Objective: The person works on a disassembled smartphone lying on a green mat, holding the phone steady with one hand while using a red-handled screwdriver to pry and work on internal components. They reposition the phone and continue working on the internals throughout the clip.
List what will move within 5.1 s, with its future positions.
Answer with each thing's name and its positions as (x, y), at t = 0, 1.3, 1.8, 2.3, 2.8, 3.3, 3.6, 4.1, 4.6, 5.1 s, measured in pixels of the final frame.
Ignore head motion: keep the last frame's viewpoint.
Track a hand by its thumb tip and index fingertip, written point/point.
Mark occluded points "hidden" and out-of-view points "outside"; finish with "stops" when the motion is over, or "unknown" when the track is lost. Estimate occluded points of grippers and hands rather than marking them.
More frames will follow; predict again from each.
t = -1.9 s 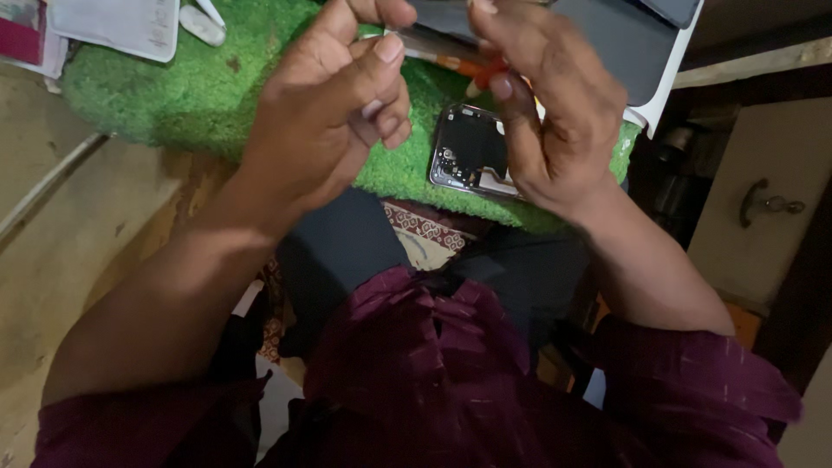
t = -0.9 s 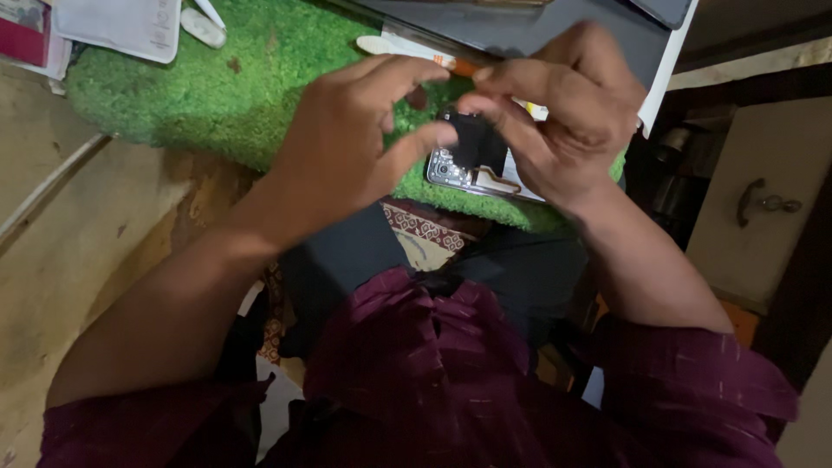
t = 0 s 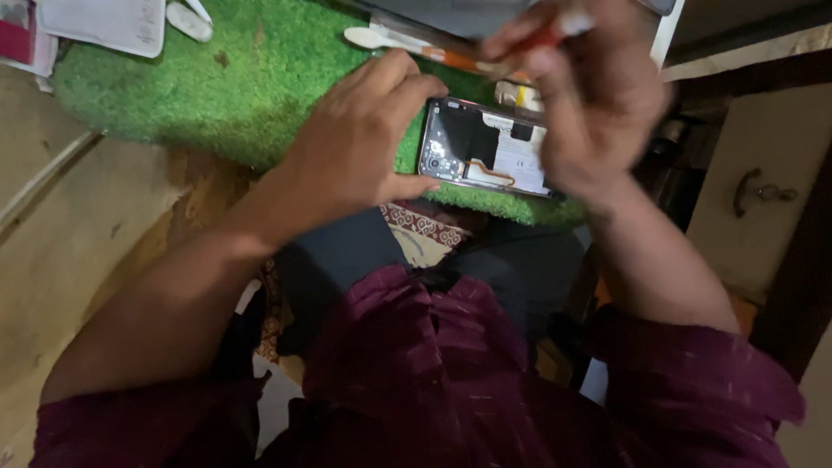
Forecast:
red-handled screwdriver: (536, 38) (547, 6) outside outside (578, 146) (565, 147) (569, 151) (646, 123) (637, 79) (627, 78)
disassembled smartphone: (491, 149) (475, 143) stops
left hand: (435, 188)/(433, 92) (417, 186)/(411, 85) (416, 185)/(409, 84) (413, 187)/(408, 88) (503, 211)/(523, 122) (503, 204)/(521, 131) (506, 203)/(520, 130) (497, 203)/(523, 128) (496, 206)/(530, 132) (495, 207)/(528, 132)
right hand: (533, 55)/outside (524, 26)/(525, 3) outside outside (551, 133)/(563, 120) (533, 135)/(542, 118) (539, 137)/(544, 120) (610, 129)/(630, 70) (627, 89)/(690, 31) (619, 86)/(668, 28)

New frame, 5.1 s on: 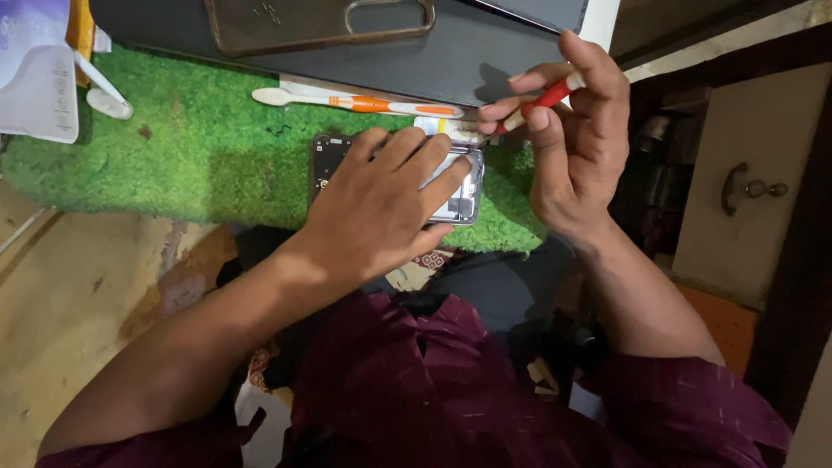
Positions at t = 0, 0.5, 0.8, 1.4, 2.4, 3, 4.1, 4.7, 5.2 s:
red-handled screwdriver: (542, 101) (540, 101) (539, 101) (493, 140) (509, 128) (499, 139) (559, 136) (591, 134) (594, 129)
left hand: (445, 235)/(464, 160) (446, 235)/(464, 160) (443, 235)/(461, 160) (444, 232)/(447, 158) stops
right hand: (537, 110)/(571, 50) (537, 109)/(569, 40) (536, 111)/(567, 52) (486, 147)/(488, 117) (500, 126)/(510, 92) (493, 131)/(498, 101) (557, 133)/(580, 98) (589, 128)/(621, 88) (592, 125)/(615, 88)

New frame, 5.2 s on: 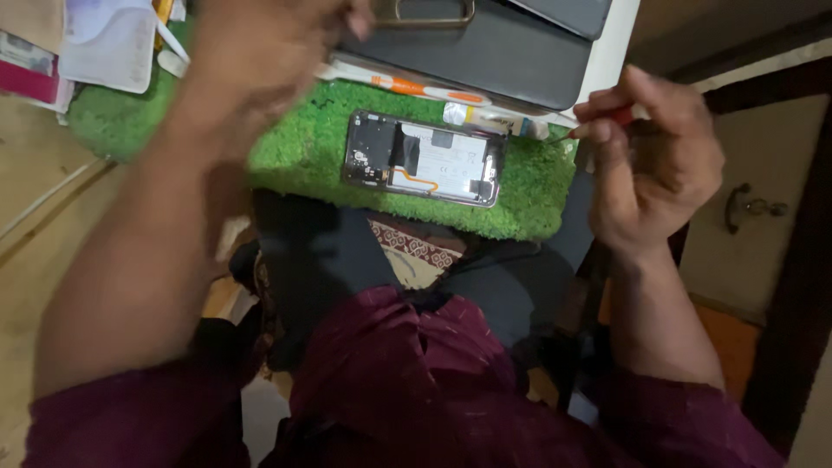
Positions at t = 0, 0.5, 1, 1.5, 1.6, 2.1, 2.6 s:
red-handled screwdriver: (611, 118) (555, 189) (531, 196) (524, 173) (530, 169) (521, 209) (524, 207)
right hand: (609, 117)/(632, 78) (512, 173)/(522, 152) (488, 163)/(499, 152) (490, 160)/(502, 152) (492, 164)/(506, 158) (501, 212)/(503, 199) (504, 213)/(501, 199)

